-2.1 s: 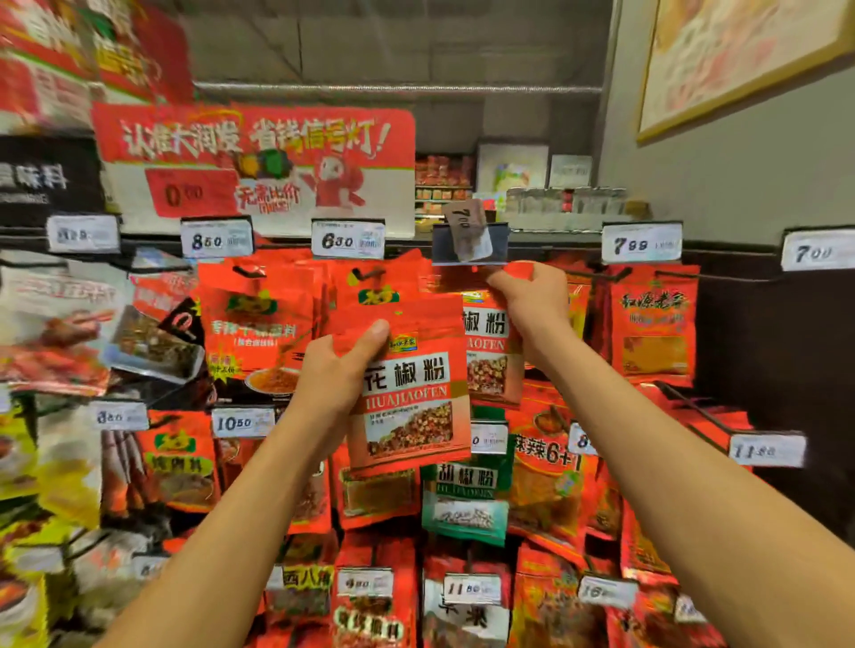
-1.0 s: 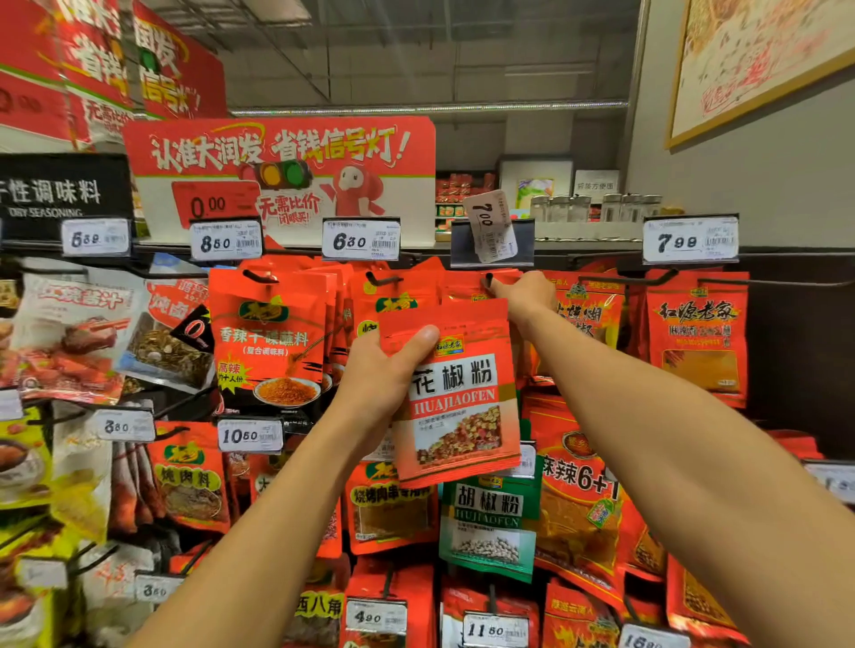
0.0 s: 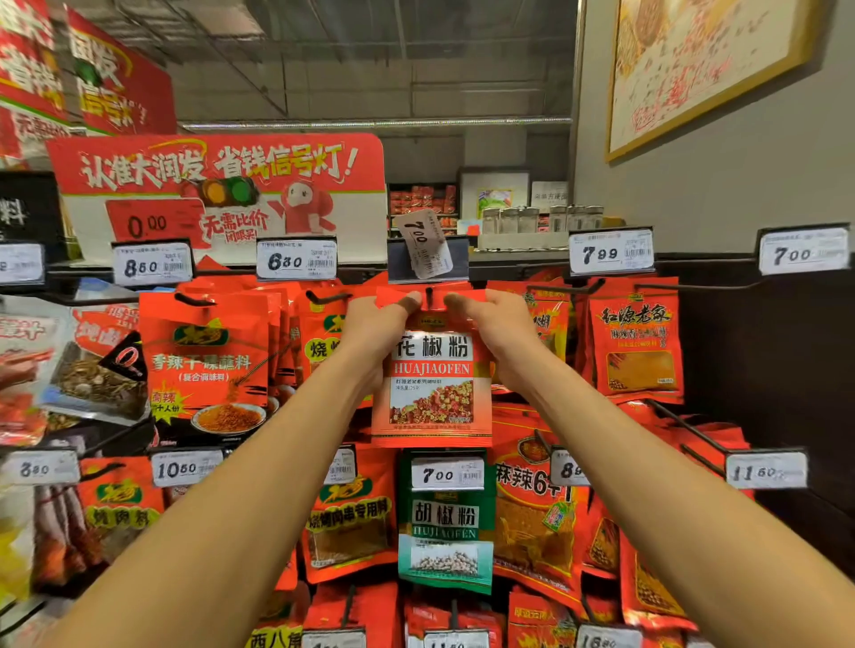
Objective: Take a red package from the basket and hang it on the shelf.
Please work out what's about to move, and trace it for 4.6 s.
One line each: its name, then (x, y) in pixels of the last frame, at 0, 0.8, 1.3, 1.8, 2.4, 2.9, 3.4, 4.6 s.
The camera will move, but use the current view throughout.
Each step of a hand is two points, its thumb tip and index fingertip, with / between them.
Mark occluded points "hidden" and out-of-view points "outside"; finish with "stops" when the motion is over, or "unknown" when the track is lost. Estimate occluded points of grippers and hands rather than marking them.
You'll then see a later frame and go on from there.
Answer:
red Sichuan pepper powder packet: (432, 366) (425, 352) (433, 343) (423, 336) stops
left hand: (421, 294)/(414, 306) (391, 308)/(391, 319) (381, 337)/(394, 340) (350, 428)/(366, 439) outside outside outside outside
right hand: (445, 299)/(448, 310) (441, 295)/(448, 309) (443, 295)/(458, 314) (510, 439)/(504, 447) outside outside outside outside

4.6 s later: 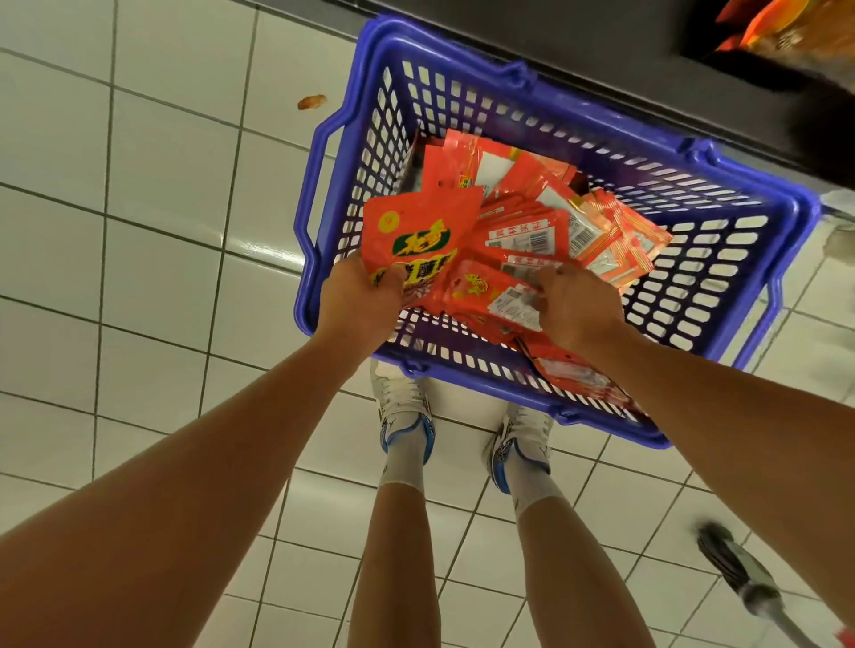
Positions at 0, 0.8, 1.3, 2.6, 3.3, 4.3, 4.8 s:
red barbecue seasoning packet: (501, 297) (568, 285) hidden hidden hidden hidden hidden
left hand: (395, 261)/(393, 262) (508, 313)/(516, 279) unknown
right hand: (536, 300)/(536, 269) (550, 393)/(532, 346) unknown

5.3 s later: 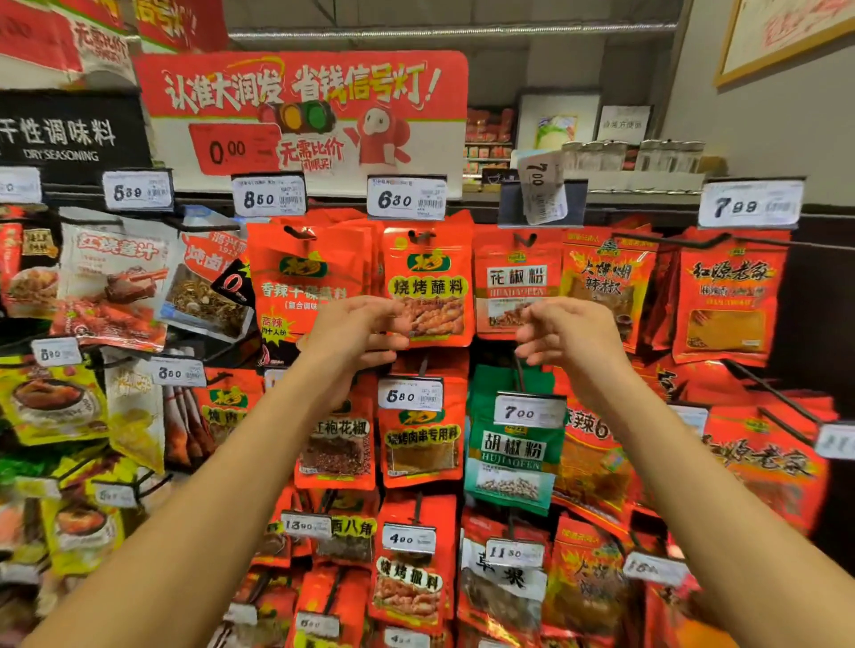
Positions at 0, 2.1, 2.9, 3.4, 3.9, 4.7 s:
red barbecue seasoning packet: hidden outside outside outside outside (319, 452)
red barbecue seasoning packet: hidden outside outside outside outside (480, 419)
left hand: (391, 309)/(403, 312) outside outside outside outside (282, 398)/(296, 401)
right hand: (533, 313)/(523, 323) outside outside outside outside (502, 345)/(501, 360)

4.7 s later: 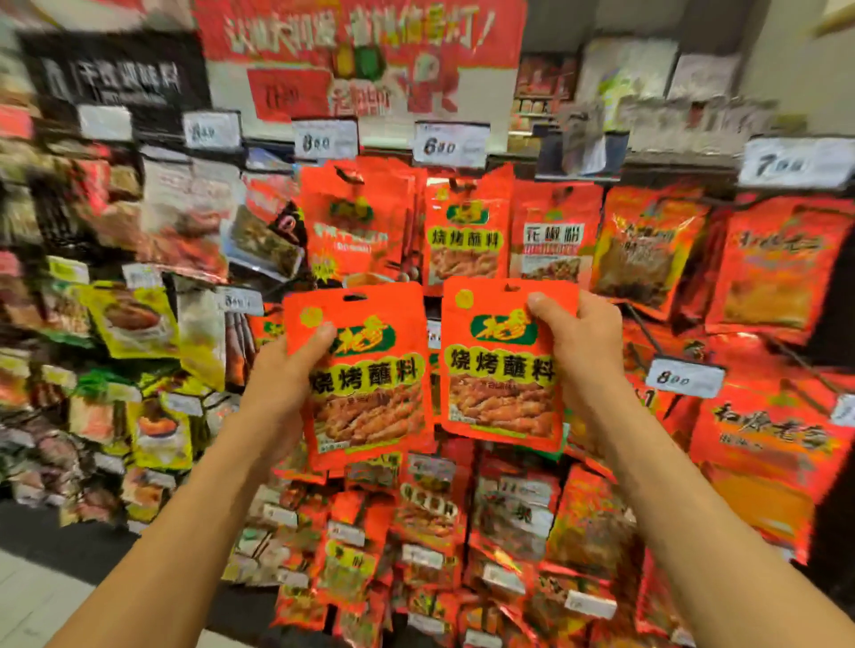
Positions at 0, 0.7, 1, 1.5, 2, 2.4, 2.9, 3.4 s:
red barbecue seasoning packet: (363, 375) (369, 312) (352, 312) (347, 303) (429, 271) (442, 254) (459, 241) (456, 240)
red barbecue seasoning packet: (505, 363) (460, 260) (456, 250) (464, 255) hidden hidden hidden hidden
left hand: (335, 328)/(347, 331) (357, 262)/(357, 269) (343, 265)/(348, 269) (334, 250)/(348, 257) (422, 208)/(427, 219) (436, 189)/(438, 204) (431, 225)/(430, 222) (421, 234)/(430, 238)
right hand: (531, 296)/(529, 310) (477, 192)/(475, 209) (484, 192)/(472, 199) (484, 187)/(486, 198) (492, 194)/(485, 199) (475, 191)/(478, 200) (484, 196)/(498, 201) (519, 230)/(514, 239)

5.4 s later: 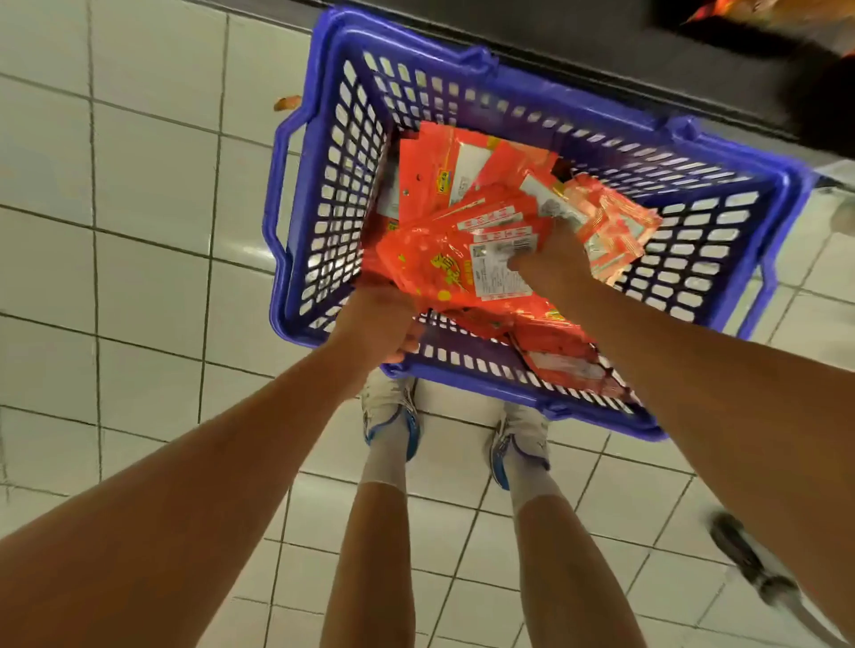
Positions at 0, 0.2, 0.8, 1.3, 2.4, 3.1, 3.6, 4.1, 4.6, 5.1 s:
red barbecue seasoning packet: (470, 269) (463, 274) (406, 304) (378, 261) hidden hidden hidden hidden hidden hidden
red barbecue seasoning packet: (478, 230) (478, 230) (468, 256) (427, 294) hidden hidden hidden hidden hidden hidden
left hand: (411, 307)/(419, 317) (419, 308)/(426, 316) (386, 302)/(399, 281) (416, 259)/(423, 269) unknown
right hand: (509, 261)/(524, 236) (500, 269)/(517, 257) (504, 257)/(530, 221) (463, 343)/(455, 339) unknown

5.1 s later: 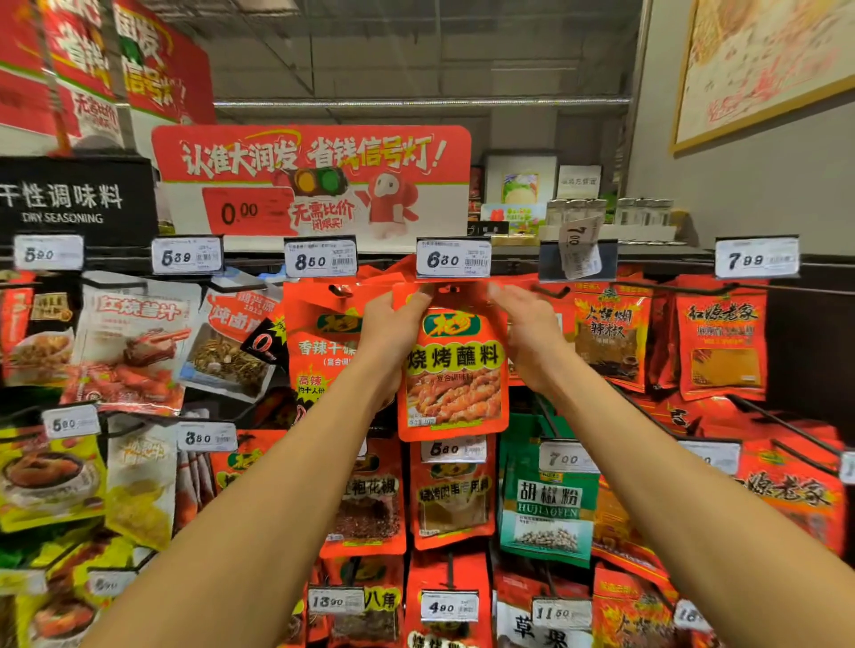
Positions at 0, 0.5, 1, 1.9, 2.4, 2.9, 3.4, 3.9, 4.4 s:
red barbecue seasoning packet: (452, 358) (450, 352) (450, 341) hidden hidden hidden hidden hidden hidden
left hand: (430, 292)/(431, 305) (427, 301)/(407, 299) (411, 337)/(419, 336) outside outside outside outside outside outside
right hand: (486, 284)/(471, 295) (465, 292)/(469, 306) (476, 293)/(491, 305) outside outside outside outside outside outside

